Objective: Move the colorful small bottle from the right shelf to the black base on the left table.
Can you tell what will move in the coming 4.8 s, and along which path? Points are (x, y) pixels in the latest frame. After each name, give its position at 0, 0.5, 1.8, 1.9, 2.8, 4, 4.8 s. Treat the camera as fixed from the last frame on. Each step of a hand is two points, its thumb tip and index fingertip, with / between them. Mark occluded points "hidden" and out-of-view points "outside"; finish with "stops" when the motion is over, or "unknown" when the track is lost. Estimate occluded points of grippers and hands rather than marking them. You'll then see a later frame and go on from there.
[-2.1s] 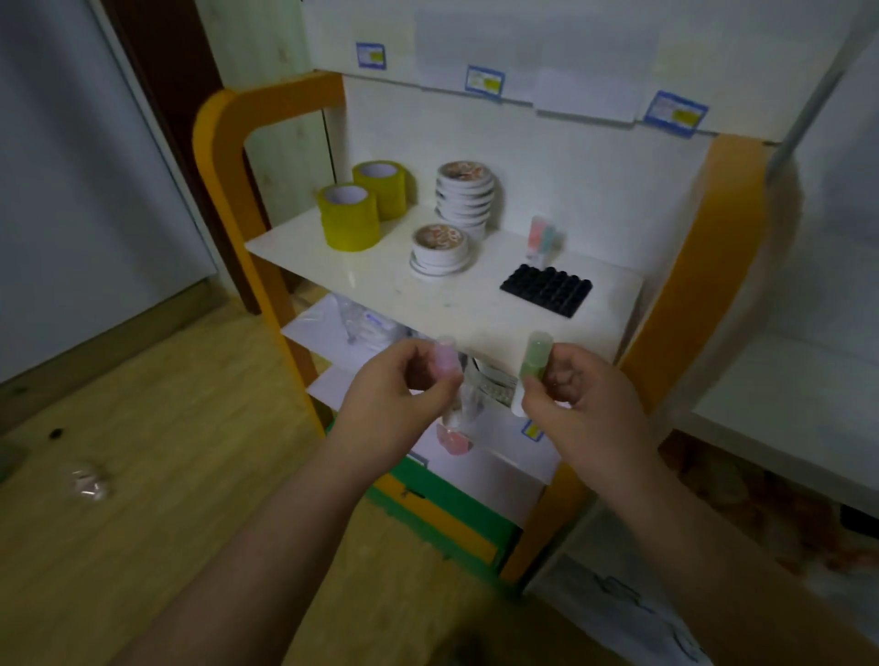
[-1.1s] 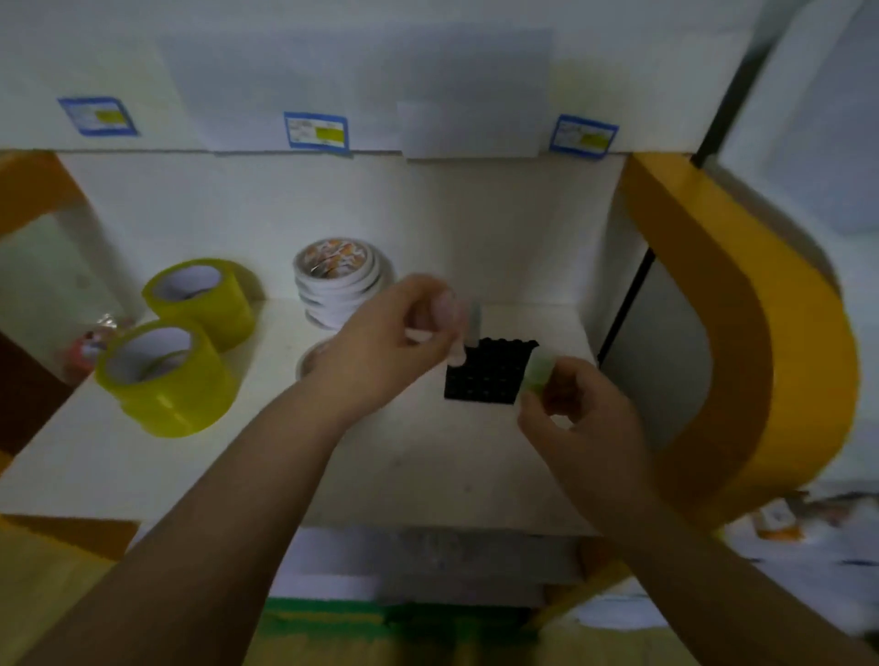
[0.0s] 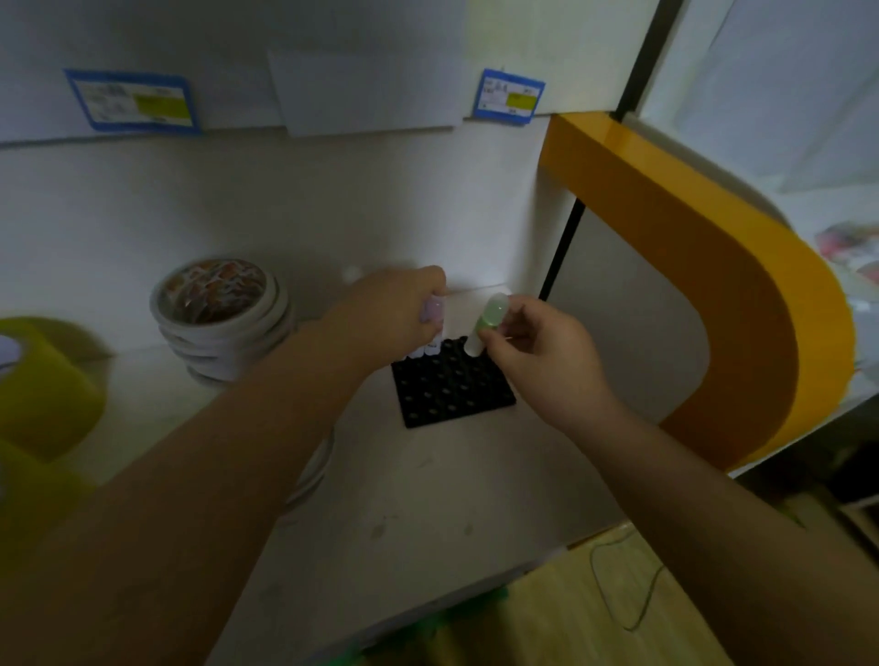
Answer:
small bottle with green cap: (486, 324) (452, 318) (450, 326) stops
small bottle with blue cap: hidden hidden (836, 299) (836, 299) (836, 299) hidden outside
left hand: (437, 316)/(435, 305) (440, 325)/(439, 304) (481, 400)/(465, 323) (552, 432)/(548, 357) outside (872, 286)/(818, 285) outside
right hand: (485, 331)/(487, 327) (454, 326)/(459, 332) (594, 436)/(590, 375) (694, 492)/(677, 425) outside outside (854, 250)/(843, 250)

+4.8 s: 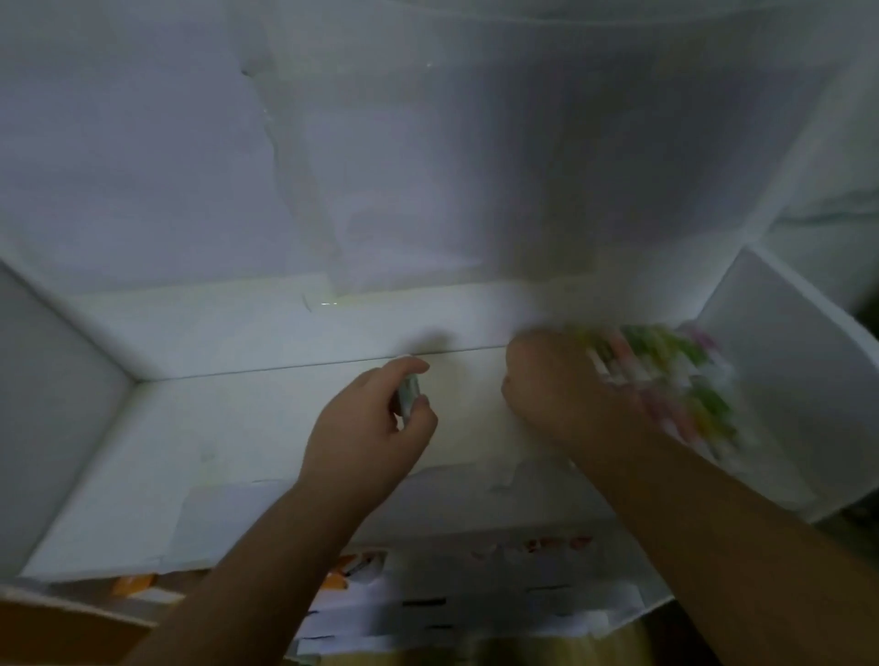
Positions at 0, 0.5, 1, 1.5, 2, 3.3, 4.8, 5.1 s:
small bottle with blue cap: (408, 395) (382, 400) (311, 408) outside outside outside outside outside
small bottle with pink cap: hidden hidden (409, 370) outside outside outside outside outside
left hand: (427, 397)/(430, 362) (396, 400)/(399, 369) (318, 413)/(292, 351) outside outside outside outside outside
right hand: (517, 372)/(520, 368) (500, 375)/(497, 361) (404, 364)/(405, 359) outside outside outside outside outside

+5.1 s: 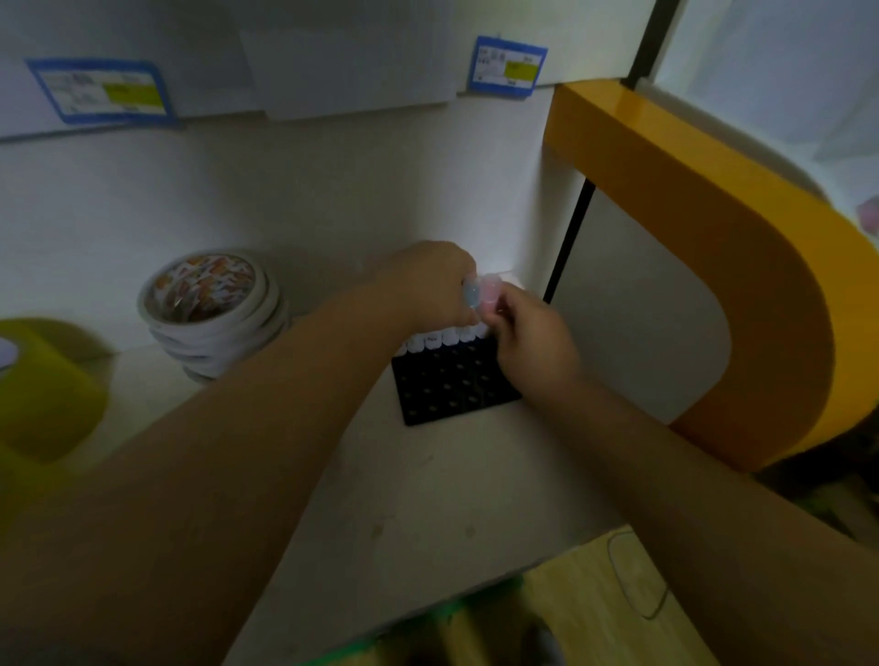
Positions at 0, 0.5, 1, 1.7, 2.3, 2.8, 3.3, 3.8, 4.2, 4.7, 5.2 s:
left hand: (477, 316)/(460, 304) (405, 300)/(408, 304) (442, 319)/(421, 241) (777, 650)/(739, 516) outside outside outside outside outside/(873, 206) outside/(864, 198) outside
right hand: (491, 313)/(482, 317) (493, 313)/(488, 325) (511, 353)/(520, 310) outside outside outside outside outside outside outside outside

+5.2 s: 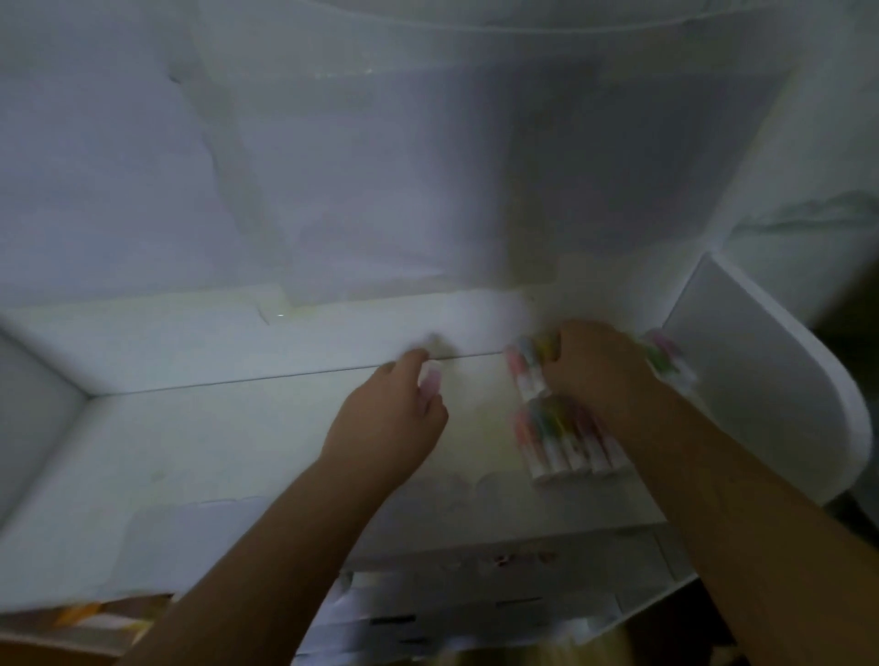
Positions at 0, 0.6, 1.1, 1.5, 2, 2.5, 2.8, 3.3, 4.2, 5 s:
small bottle with lilac cap: (430, 382) (394, 397) (260, 453) outside outside outside outside outside hidden hidden
small bottle with yellow cap: (547, 350) (550, 344) (383, 456) (43, 632) outside outside outside outside outside outside
left hand: (438, 373)/(428, 348) (407, 381)/(389, 358) (265, 436)/(278, 462) outside outside outside outside outside outside outside
right hand: (545, 356)/(552, 360) (530, 353)/(555, 356) (368, 468)/(354, 487) outside outside outside outside outside outside outside

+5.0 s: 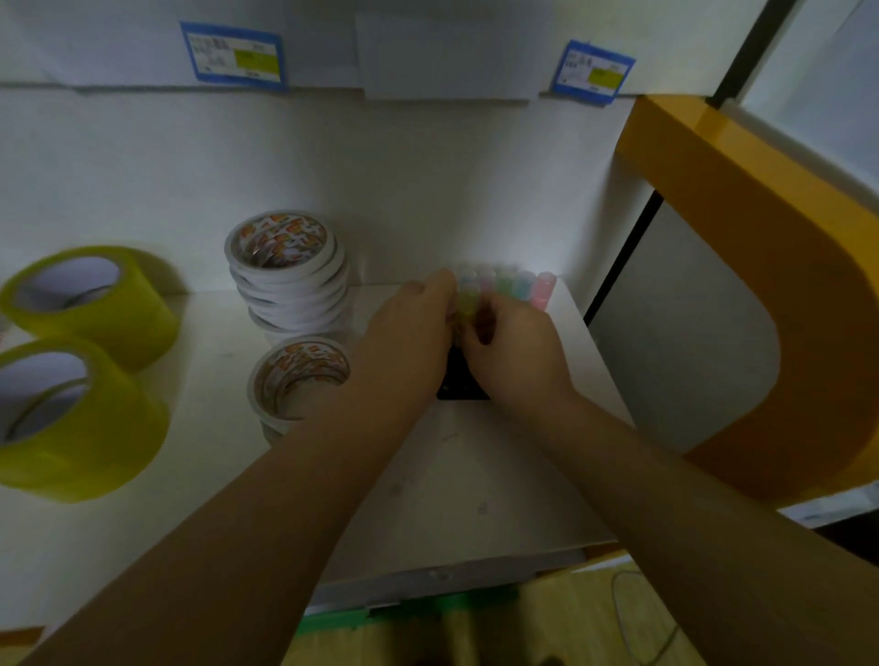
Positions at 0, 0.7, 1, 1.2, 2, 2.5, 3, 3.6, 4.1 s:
left hand: (446, 315)/(444, 310) (449, 305)/(454, 303) (451, 344)/(435, 257) (463, 386)/(444, 294) outside outside outside outside outside
right hand: (468, 319)/(471, 328) (466, 318)/(471, 334) (485, 340)/(482, 347) (513, 390)/(503, 367) outside outside outside outside outside

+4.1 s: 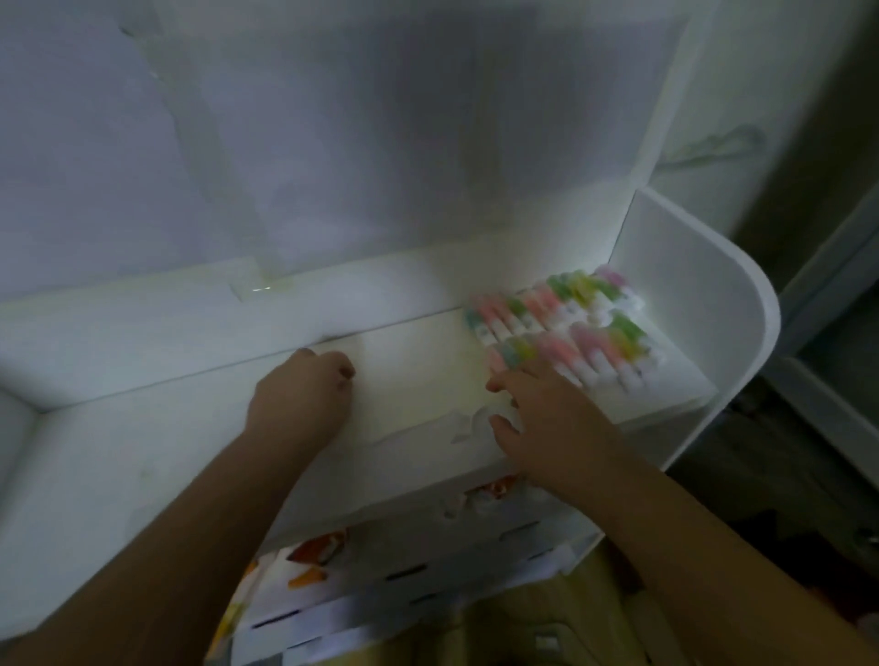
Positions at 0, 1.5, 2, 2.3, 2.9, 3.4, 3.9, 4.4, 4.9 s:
small bottle with coral pink cap: hidden (291, 386) outside outside outside outside outside outside outside
small bottle with pink cap: (497, 365) (420, 346) (41, 572) outside outside outside outside outside outside
left hand: (343, 374)/(351, 372) (297, 384)/(263, 331) outside outside unknown
right hand: (490, 408)/(482, 378) (411, 354)/(419, 341) outside outside unknown

